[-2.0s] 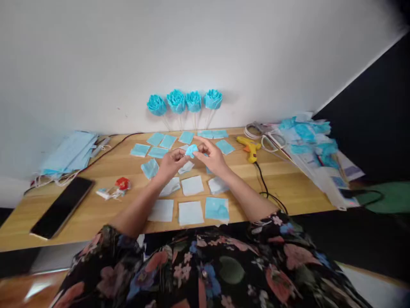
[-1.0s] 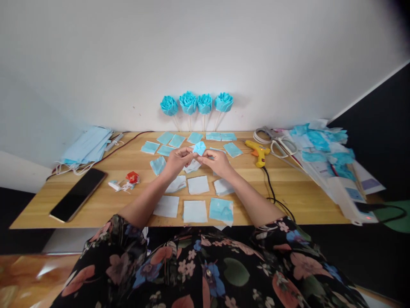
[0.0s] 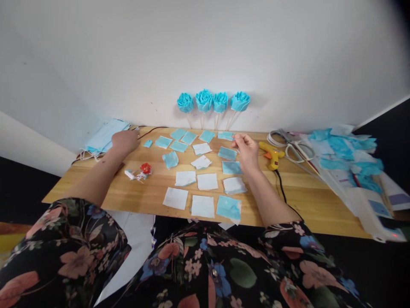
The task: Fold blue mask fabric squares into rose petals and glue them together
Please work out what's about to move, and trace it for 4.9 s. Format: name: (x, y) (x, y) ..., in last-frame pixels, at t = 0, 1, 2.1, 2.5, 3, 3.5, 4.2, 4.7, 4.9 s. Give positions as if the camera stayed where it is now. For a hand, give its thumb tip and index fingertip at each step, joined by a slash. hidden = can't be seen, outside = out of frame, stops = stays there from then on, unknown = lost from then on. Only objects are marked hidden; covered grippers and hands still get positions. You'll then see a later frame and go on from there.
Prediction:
blue and white mask fabric square: (179, 146) (184, 131) (211, 148) (210, 148) (204, 142) (206, 144) (208, 144) stops
left hand: (143, 138)/(140, 138) (181, 132)/(179, 133) (206, 138)/(209, 141) (208, 140)/(210, 144) (207, 143)/(203, 135) (210, 146)/(207, 138) (213, 150)/(208, 137) (211, 151)/(209, 138) (210, 147)/(207, 134)
right hand: (236, 134)/(233, 139) (232, 135)/(228, 140) (219, 148)/(217, 146) (219, 149)/(216, 138) (220, 148)/(216, 139) (216, 150)/(213, 148) (219, 146)/(218, 147) (216, 150)/(215, 135) (215, 153)/(212, 139)

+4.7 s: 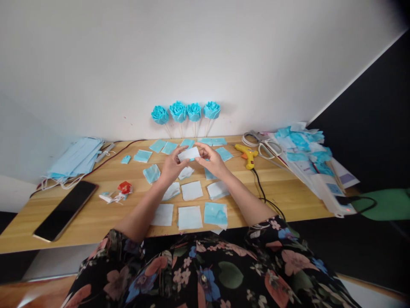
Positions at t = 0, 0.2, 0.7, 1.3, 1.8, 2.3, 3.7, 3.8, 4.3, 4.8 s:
blue and white mask fabric square: (189, 154) (190, 153) (190, 152) (189, 153) (189, 152) (191, 153) (194, 152) (194, 152) (196, 162) (196, 166)
left hand: (191, 160)/(188, 147) (189, 157)/(185, 143) (189, 154)/(188, 163) (190, 156)/(187, 163) (191, 156)/(186, 166) (191, 157)/(187, 166) (192, 156)/(188, 162) (192, 156)/(189, 163) (196, 163)/(192, 170) (197, 163)/(190, 171)
right hand: (196, 158)/(194, 144) (196, 161)/(191, 147) (195, 159)/(193, 145) (196, 160)/(192, 162) (195, 158)/(195, 159) (196, 157)/(194, 150) (196, 157)/(198, 159) (195, 157)/(197, 159) (196, 155)/(193, 151) (196, 160)/(196, 160)

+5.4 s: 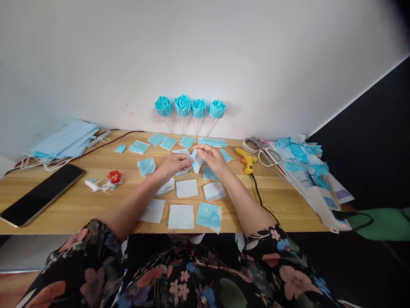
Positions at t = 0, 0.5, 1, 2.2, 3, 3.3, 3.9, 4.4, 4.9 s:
blue and white mask fabric square: (196, 160) (198, 163) (195, 162) (193, 155) (193, 156) (193, 157) (193, 156) (188, 149) (190, 148)
left hand: (197, 161)/(188, 168) (197, 163)/(189, 170) (194, 159)/(186, 168) (191, 152)/(185, 162) (193, 153)/(189, 154) (193, 155)/(187, 159) (189, 149)/(188, 154) (186, 147)/(183, 153) (189, 150)/(186, 154)
right hand: (196, 151)/(192, 151) (194, 154)/(196, 156) (195, 153)/(195, 154) (200, 146)/(195, 148) (194, 155)/(196, 157) (197, 150)/(198, 155) (194, 155)/(192, 148) (192, 159)/(189, 143) (192, 156)/(190, 157)

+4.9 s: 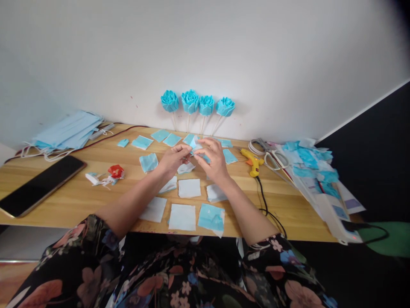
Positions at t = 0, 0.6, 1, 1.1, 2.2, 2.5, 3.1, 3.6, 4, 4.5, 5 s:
blue and white mask fabric square: (195, 146) (196, 148) (197, 148) (197, 148) (200, 153) (199, 154) (196, 158) (195, 155) (198, 154) (195, 153) (195, 151)
left hand: (194, 148)/(190, 152) (196, 149)/(192, 154) (198, 151)/(192, 157) (197, 151)/(191, 158) (197, 151)/(193, 154) (196, 149)/(193, 153) (200, 154)/(191, 158) (197, 151)/(190, 156) (196, 147)/(191, 155) stops
right hand: (197, 155)/(194, 155) (199, 151)/(200, 153) (200, 151)/(201, 151) (200, 151)/(201, 148) (200, 153)/(198, 140) (199, 154)/(197, 141) (201, 150)/(198, 141) (202, 148)/(198, 140) (199, 154)/(195, 142) (204, 148)/(203, 142) (202, 149)/(201, 154)

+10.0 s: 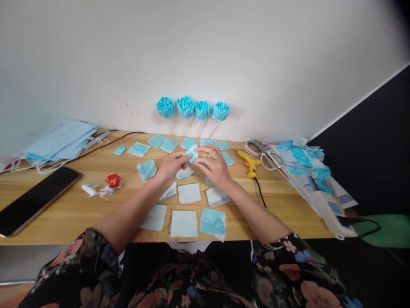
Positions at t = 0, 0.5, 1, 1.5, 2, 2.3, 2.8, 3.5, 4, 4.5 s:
blue and white mask fabric square: (192, 153) (192, 155) (194, 157) (194, 156) (194, 153) (196, 150) (187, 153) (187, 157) (188, 161) (188, 160)
yellow hot glue gun: (250, 163) (250, 163) (250, 163) (250, 163) (250, 163) (254, 162) (281, 142) (228, 153) (219, 160) (219, 160)
left hand: (194, 155)/(187, 162) (192, 154)/(186, 163) (194, 156)/(187, 165) (193, 157)/(186, 167) (193, 154)/(187, 162) (195, 151)/(188, 159) (185, 154)/(180, 162) (184, 155)/(178, 169) (188, 158)/(180, 172) (188, 158)/(180, 172)
right hand: (198, 162)/(193, 164) (207, 162)/(199, 153) (209, 159)/(204, 153) (215, 155)/(211, 148) (249, 162)/(256, 170) (250, 166)/(252, 170) (267, 156)/(266, 151) (228, 159)/(217, 164) (222, 166)/(211, 176) (221, 166)/(212, 177)

